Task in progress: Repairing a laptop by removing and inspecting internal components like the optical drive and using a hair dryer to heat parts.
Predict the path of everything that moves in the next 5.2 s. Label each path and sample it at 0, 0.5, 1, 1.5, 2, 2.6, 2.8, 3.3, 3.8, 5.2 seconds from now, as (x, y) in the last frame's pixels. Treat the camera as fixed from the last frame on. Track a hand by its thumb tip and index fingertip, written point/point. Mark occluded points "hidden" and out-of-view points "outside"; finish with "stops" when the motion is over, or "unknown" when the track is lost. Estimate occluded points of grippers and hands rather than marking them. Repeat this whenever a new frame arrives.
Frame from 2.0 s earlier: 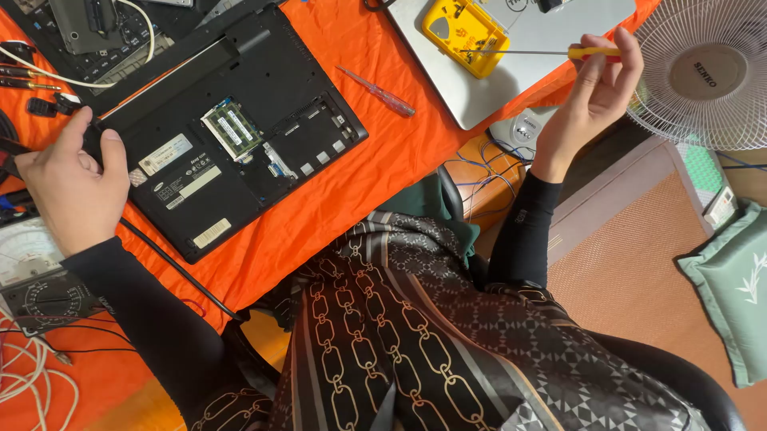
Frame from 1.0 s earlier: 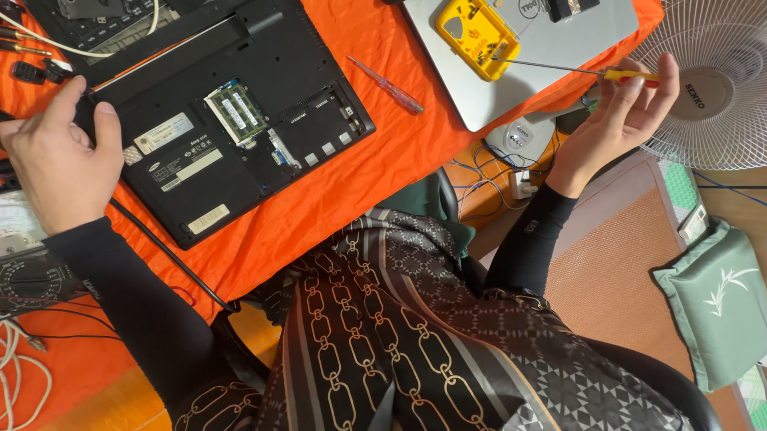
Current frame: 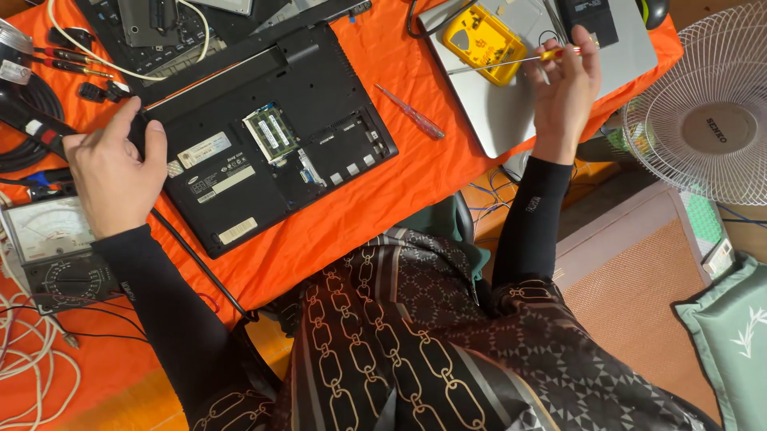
yellow-handled screwdriver: (518, 61) (478, 74) (415, 91) (376, 90) stops
black Samsung laptop: (264, 140) (266, 142) (274, 152) (262, 151) (267, 159) (273, 151) (270, 152) (268, 145) (268, 143) (284, 148)
left hand: (154, 129)/(138, 111) (146, 143)/(134, 118) (183, 197)/(144, 167) (175, 222)/(163, 214) (204, 240)/(183, 224) (206, 236)/(183, 213) (204, 233)/(180, 211) (201, 225)/(177, 207) (201, 228)/(173, 199) (211, 262)/(142, 220)
right hand: (572, 48)/(577, 28) (520, 87)/(529, 85) (444, 120)/(437, 116) (369, 138)/(362, 126) (358, 136)/(340, 122) (357, 137)/(335, 120) (355, 138)/(335, 122) (356, 132)/(333, 121) (360, 133)/(331, 122) (378, 130)/(340, 122)

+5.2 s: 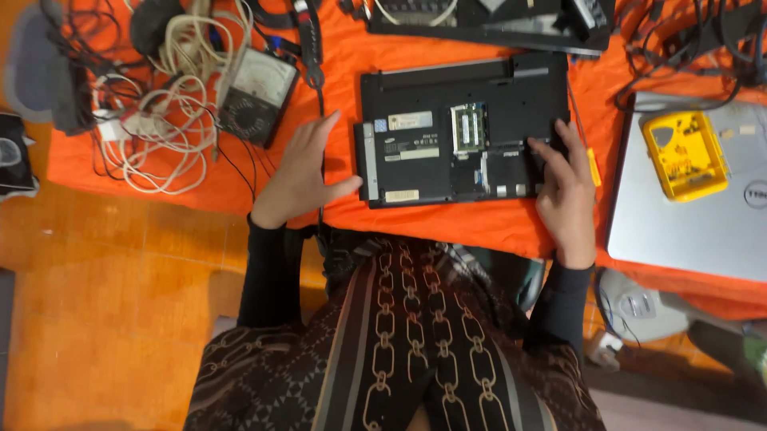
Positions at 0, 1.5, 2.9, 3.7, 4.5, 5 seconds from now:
black Samsung laptop: (464, 132) (464, 137) (451, 122) (468, 118) stops
silver optical drive: (368, 162) (352, 177) (361, 32) (445, 64) (493, 22) (471, 52)
left hand: (348, 176)/(333, 111) (338, 223)/(333, 139) (375, 74)/outside (385, 58)/(455, 68) (420, 71)/(431, 33) (417, 67)/(403, 14)
right hand: (557, 173)/(533, 144) (554, 172)/(532, 149) (530, 182)/(519, 156) (466, 99)/(483, 51) (500, 67)/(512, 43) (477, 90)/(483, 63)

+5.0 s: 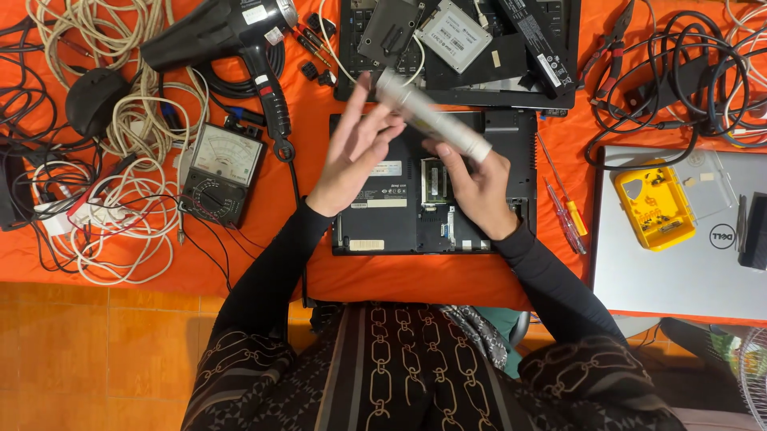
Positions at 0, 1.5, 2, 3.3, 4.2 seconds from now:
silver optical drive: (431, 116) (404, 96) (415, 100) (392, 151) (293, 125)
left hand: (380, 138)/(362, 80) (344, 115)/(373, 104) (373, 133)/(385, 107) (372, 216)/(393, 117) (221, 149)/(321, 73)
right hand: (442, 150)/(444, 125) (440, 148)/(463, 104) (453, 143)/(487, 96) (456, 154)/(430, 144) (427, 162)/(407, 171)

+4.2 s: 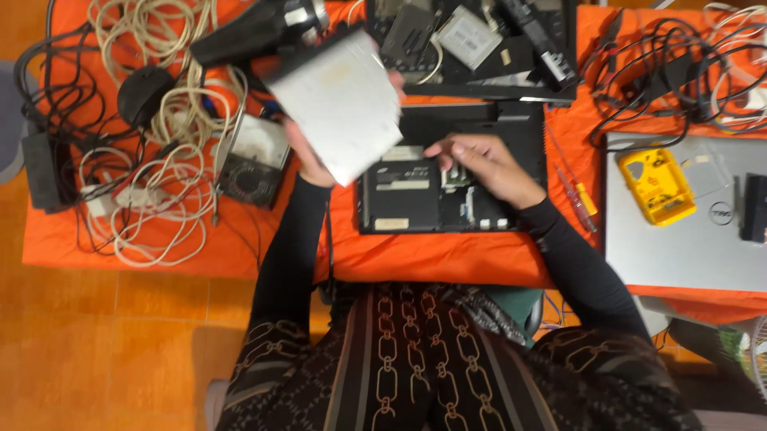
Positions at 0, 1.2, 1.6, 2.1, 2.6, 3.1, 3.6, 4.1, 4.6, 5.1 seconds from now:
silver optical drive: (338, 104) (205, 65) (261, 56) (342, 84) (350, 80) (343, 80) (351, 82) (381, 83) (361, 69) (346, 111)
black hair dryer: (266, 29) outside (449, 33) (507, 99) (523, 107) (533, 69) (524, 85) (547, 82) (520, 101) (541, 91)
left hand: (277, 120)/(362, 61) (160, 104)/(185, 19) (214, 74)/(276, 16) (297, 89)/(367, 53) (308, 91)/(374, 52) (286, 81)/(360, 47) (309, 90)/(372, 52) (397, 134)/(363, 48) (364, 127)/(355, 53) (316, 142)/(357, 118)
right hand: (452, 145)/(430, 157) (304, 38)/(312, 42) (461, 96)/(468, 77) (499, 157)/(500, 160) (500, 166)/(498, 152) (512, 132)/(512, 133) (500, 146)/(497, 134) (512, 144)/(509, 142) (492, 162)/(498, 173) (501, 151)/(498, 147)

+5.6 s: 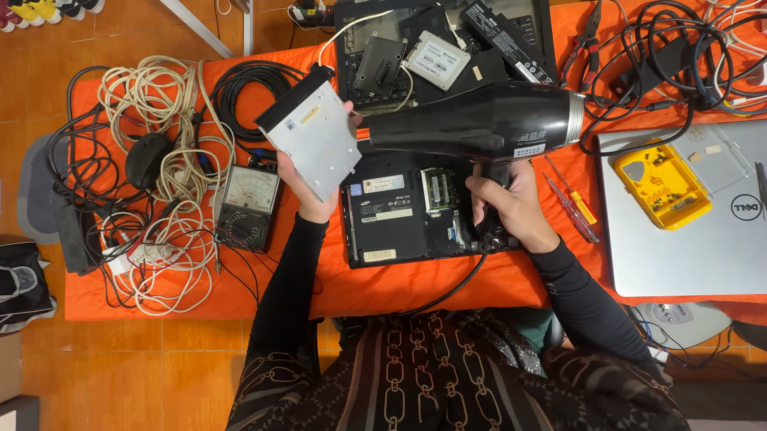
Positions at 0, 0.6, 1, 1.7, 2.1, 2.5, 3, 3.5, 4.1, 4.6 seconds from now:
black hair dryer: (484, 122) (473, 134) (473, 137) (488, 123) stops
left hand: (272, 147)/(317, 98) (287, 155)/(311, 99) (294, 153)/(307, 99) (261, 155)/(328, 106) (267, 155)/(327, 106) (269, 153)/(325, 102) (272, 153)/(326, 102) (281, 154)/(328, 106) stops
right hand: (471, 180)/(480, 192) (464, 188)/(469, 195) (464, 195)/(464, 195) (472, 181)/(475, 188) (475, 178)/(472, 164) (476, 180)/(473, 163) (475, 182)/(476, 184) (478, 185)/(474, 168) (477, 185)/(474, 167) (473, 183)/(472, 179)

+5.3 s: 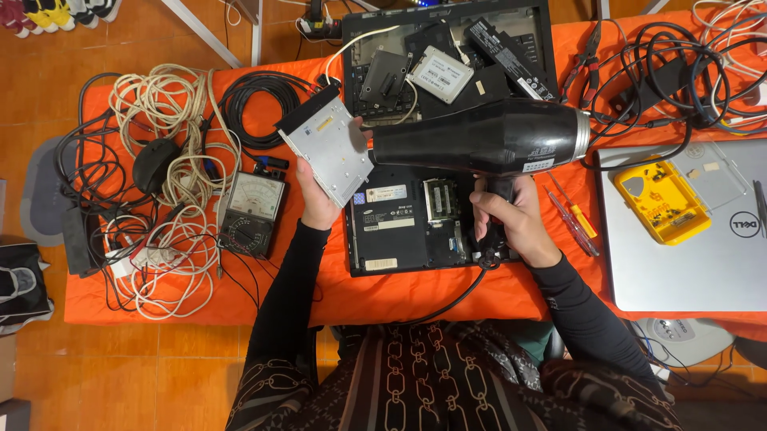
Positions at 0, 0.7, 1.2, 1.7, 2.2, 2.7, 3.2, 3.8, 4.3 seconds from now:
silver optical drive: (326, 145) (325, 146) (329, 145) (327, 143) (323, 142) (323, 142) (320, 141) (309, 145) (302, 116)
left hand: (296, 163)/(339, 120) (298, 164)/(339, 118) (300, 163)/(341, 117) (299, 162)/(340, 116) (295, 161)/(336, 113) (295, 161)/(335, 113) (298, 157)/(330, 114) (280, 155)/(310, 110) (295, 131)/(309, 116)
right hand: (476, 196)/(482, 206) (478, 191)/(470, 175) (475, 194)/(470, 191) (475, 195)/(483, 208) (476, 196)/(481, 209) (478, 194)/(474, 193) (471, 201)/(480, 213) (472, 203)/(477, 212) (474, 201)/(480, 207)

